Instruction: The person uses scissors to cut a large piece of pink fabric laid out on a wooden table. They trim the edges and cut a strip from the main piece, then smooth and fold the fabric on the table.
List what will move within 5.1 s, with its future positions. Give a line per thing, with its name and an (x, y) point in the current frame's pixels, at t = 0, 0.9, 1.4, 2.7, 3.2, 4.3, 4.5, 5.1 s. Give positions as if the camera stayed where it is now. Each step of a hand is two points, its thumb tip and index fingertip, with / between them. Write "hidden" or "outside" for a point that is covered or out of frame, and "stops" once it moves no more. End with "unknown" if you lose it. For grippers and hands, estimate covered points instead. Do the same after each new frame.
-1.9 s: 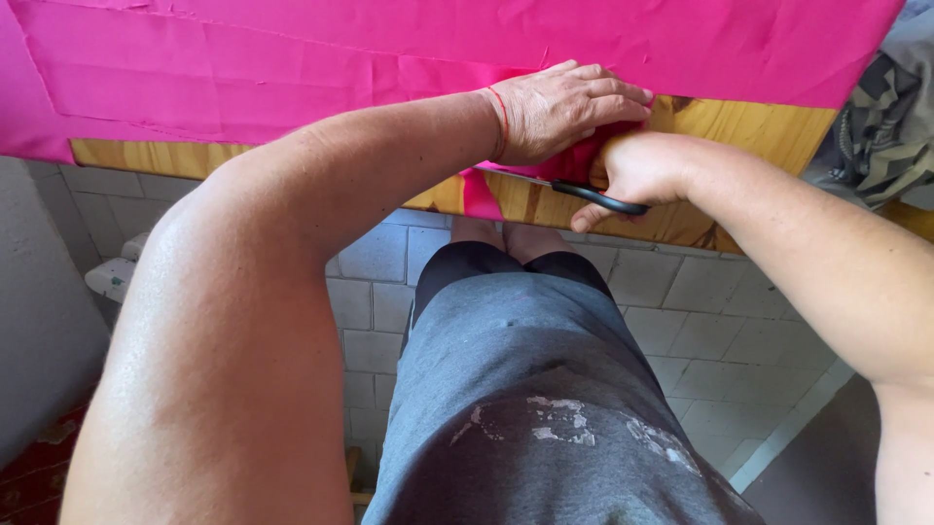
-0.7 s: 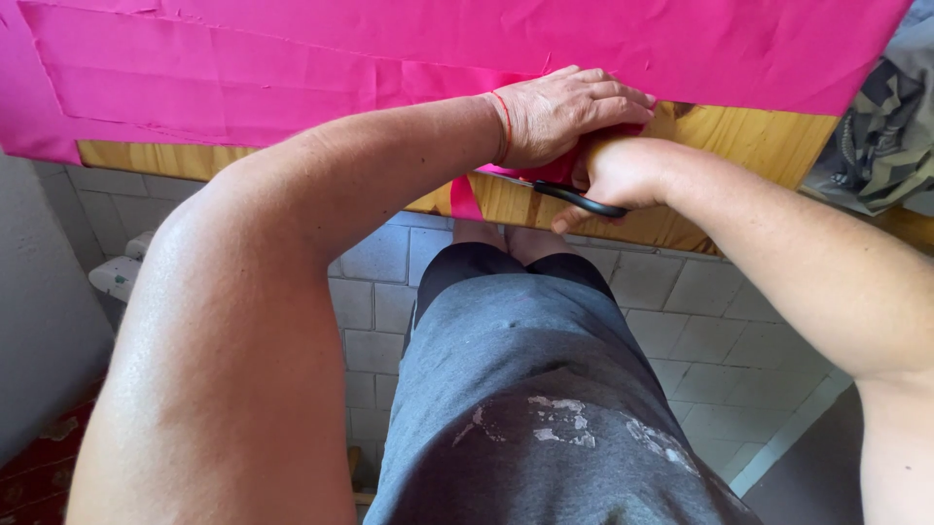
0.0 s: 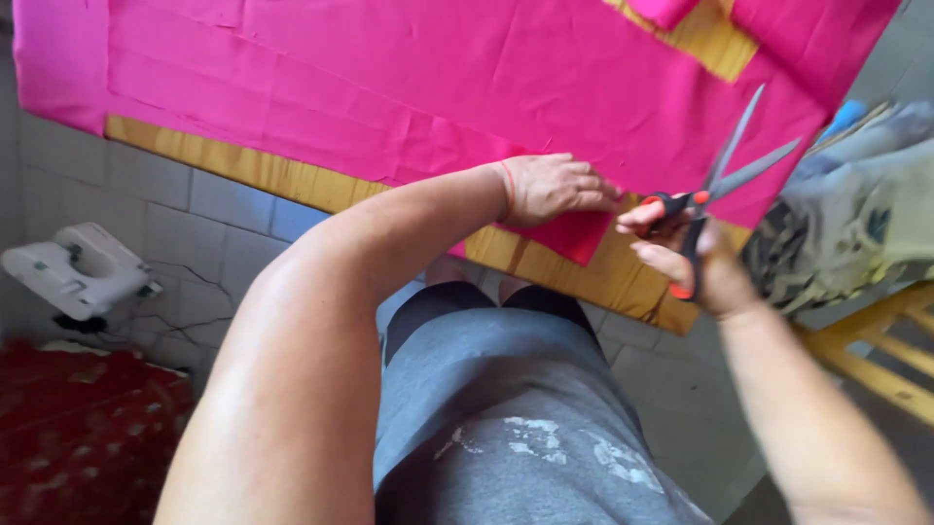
black and red scissors: (703, 195) (618, 245) (559, 224) (517, 221) (512, 217) (505, 201) (504, 197) (490, 198)
long pink fabric strip: (350, 124) (410, 149) (439, 154) (442, 135) (434, 136) (431, 131) stops
left hand: (577, 197)/(612, 208) (575, 256)/(583, 217) (608, 297)/(571, 225) (608, 293)/(566, 246) (607, 292)/(570, 239) (611, 285)/(575, 234) (613, 287)/(576, 230) (612, 286)/(578, 223)
right hand: (631, 251)/(632, 218) (592, 276)/(596, 227) (585, 270)/(595, 270) (528, 252)/(562, 259) (521, 250)/(556, 259) (518, 235)/(550, 236) (519, 233)/(551, 233) (504, 236)/(537, 231)

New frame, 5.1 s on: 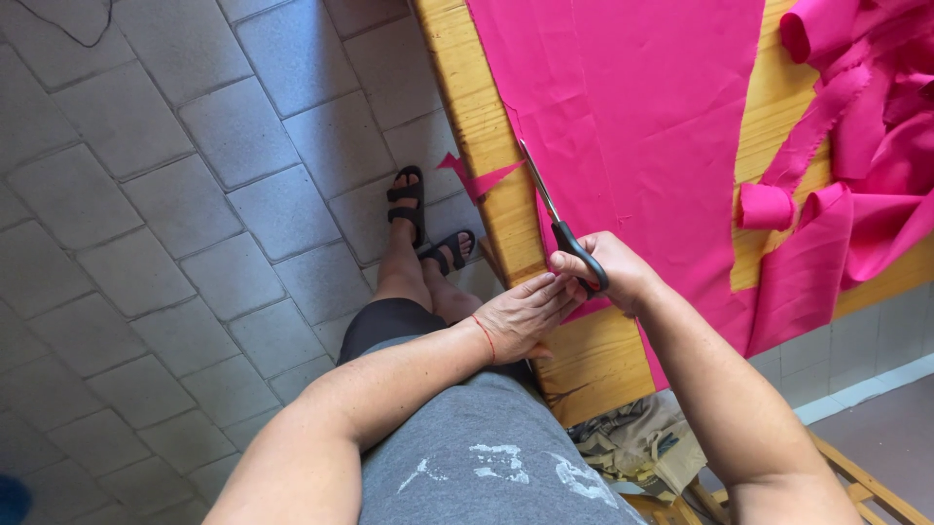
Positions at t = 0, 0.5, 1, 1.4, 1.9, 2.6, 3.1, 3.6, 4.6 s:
black and red scissors: (558, 222) (554, 211) (550, 195) (540, 178) (538, 167) (531, 150) (558, 225) (659, 279) (826, 175)
long pink fabric strip: (552, 124) (549, 121) (548, 112) (544, 95) (543, 86) (534, 61) (541, 69) (520, 65) (501, 44)
left hand: (556, 362)/(582, 297) (562, 358)/(585, 294) (560, 363)/(585, 292) (547, 362)/(584, 294) (554, 363)/(584, 294) (559, 364)/(584, 293) (561, 358)/(580, 298) (549, 363)/(588, 296) (568, 312)/(570, 310)
right hand: (542, 258)/(561, 277) (541, 249)/(561, 266) (539, 231)/(558, 251) (528, 213)/(548, 233) (522, 203)/(544, 223) (518, 182)/(536, 207) (555, 253)/(564, 278) (615, 292)/(635, 289) (803, 202)/(836, 203)

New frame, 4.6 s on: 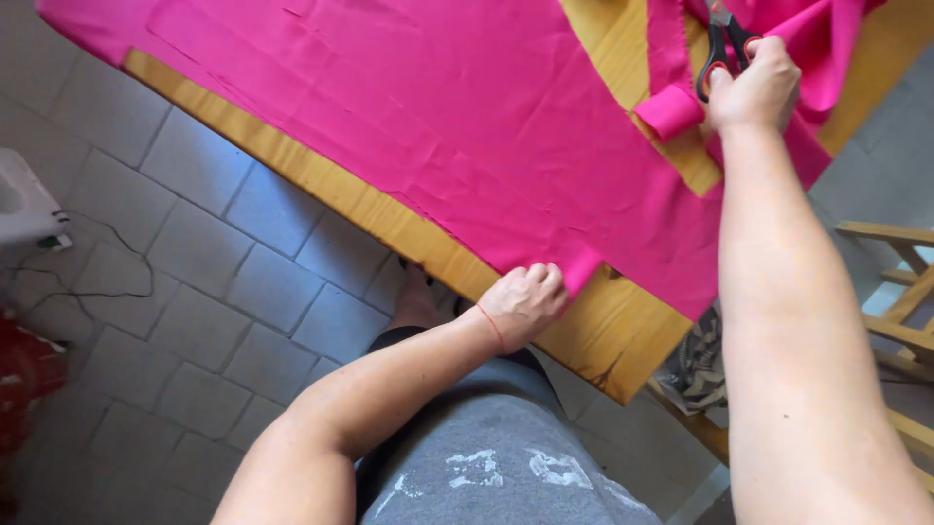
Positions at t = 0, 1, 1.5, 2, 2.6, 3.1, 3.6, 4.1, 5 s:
large pink fabric sheet: (482, 95) (431, 37) (424, 74) (468, 122) (547, 182) (468, 122) (477, 119) (519, 93) (533, 66)
long pink fabric strip: (358, 139) (334, 104) (525, 197) (738, 351) (613, 288) (609, 286) (676, 206) (675, 230) (664, 225)
left hand: (553, 302)/(555, 298) (392, 120)/(369, 53) (368, 27)/outside (635, 186)/(596, 114) (504, 150)/(493, 83) (373, 13)/outside unknown
right hand: (717, 66)/(749, 46) (465, 190)/(498, 136) (614, 249)/(609, 231) (770, 346)/(778, 338) (643, 309)/(675, 268) (637, 258)/(690, 245) (719, 171)/(776, 164) (711, 193)/(767, 188) (707, 198)/(760, 194)

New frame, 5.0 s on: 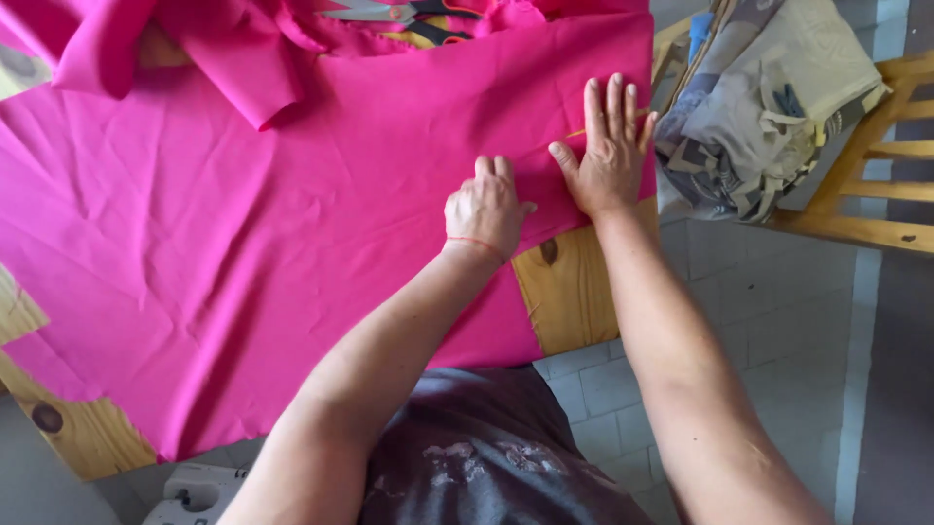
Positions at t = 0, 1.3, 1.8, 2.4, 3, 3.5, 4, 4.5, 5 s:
long pink fabric strip: (540, 190) (567, 182) (574, 170) (529, 217) (370, 262) (356, 264) (341, 279) (419, 246) (410, 255)
left hand: (533, 206)/(502, 181) (524, 201)/(506, 178) (537, 184)/(527, 178) (403, 298)/(357, 301) (128, 365)/(105, 331) (103, 372)/(69, 360) (91, 407)/(62, 387) (192, 385)/(185, 377) (160, 370)/(151, 380)
right hand: (547, 141)/(592, 79) (569, 193)/(619, 135) (579, 215)/(621, 158) (569, 205)/(590, 172) (610, 210)/(644, 178) (661, 146)/(691, 141) (643, 139)/(644, 137) (659, 117)/(648, 110) (659, 115)/(649, 120)

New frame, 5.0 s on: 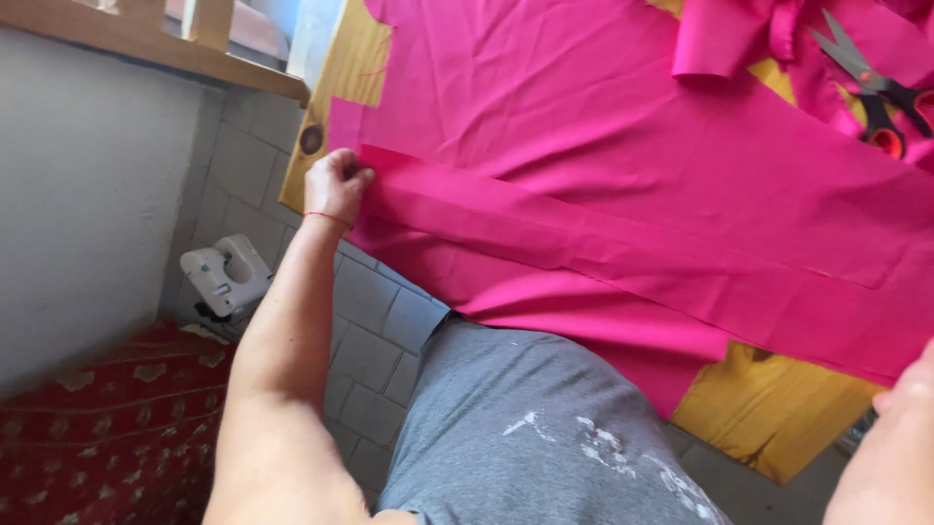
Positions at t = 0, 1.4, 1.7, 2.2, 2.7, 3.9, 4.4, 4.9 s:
large pink fabric sheet: (628, 160) (628, 160) (628, 160) (628, 160) (628, 160) (628, 160) (599, 155) (603, 156)
long pink fabric strip: (628, 255) (586, 241) (581, 245) (578, 243) (579, 242) (586, 239) (581, 229) (573, 208)
left hand: (370, 173)/(360, 175) (323, 114)/(327, 125) (320, 120)/(326, 146) (322, 127)/(333, 130) (319, 138)/(316, 137) (408, 173)/(364, 111) (412, 160)/(367, 96) (417, 112)/(376, 38)
right hand: outside/(913, 322) outside outside outside outside (756, 304)/(839, 275) (760, 293)/(844, 271) (749, 292)/(833, 278)

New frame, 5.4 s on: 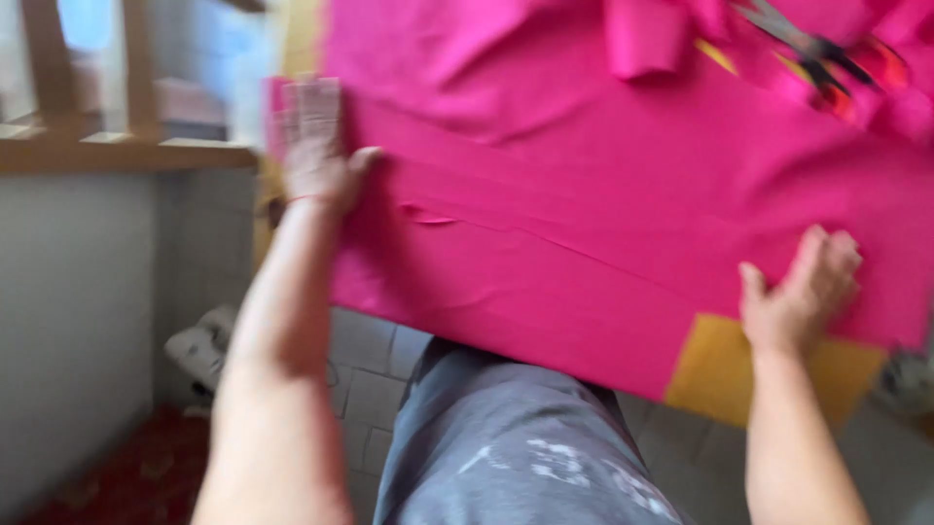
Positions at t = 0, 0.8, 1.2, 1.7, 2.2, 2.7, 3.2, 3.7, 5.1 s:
large pink fabric sheet: (584, 146) (543, 146) stops
long pink fabric strip: (562, 207) (523, 204) (520, 203) (518, 206) (518, 206) (514, 205) (514, 208) (514, 210) (544, 228)
left hand: (379, 151)/(327, 84) (325, 170)/(294, 144) (304, 153)/(293, 158) (284, 153)/(282, 158) (281, 150)/(278, 157) (278, 149)/(275, 156) (285, 148)/(271, 157) (281, 150)/(269, 161) (356, 169)/(282, 121)
right hand: (743, 267)/(814, 231) (716, 271)/(798, 242) (717, 270)/(794, 246) stops

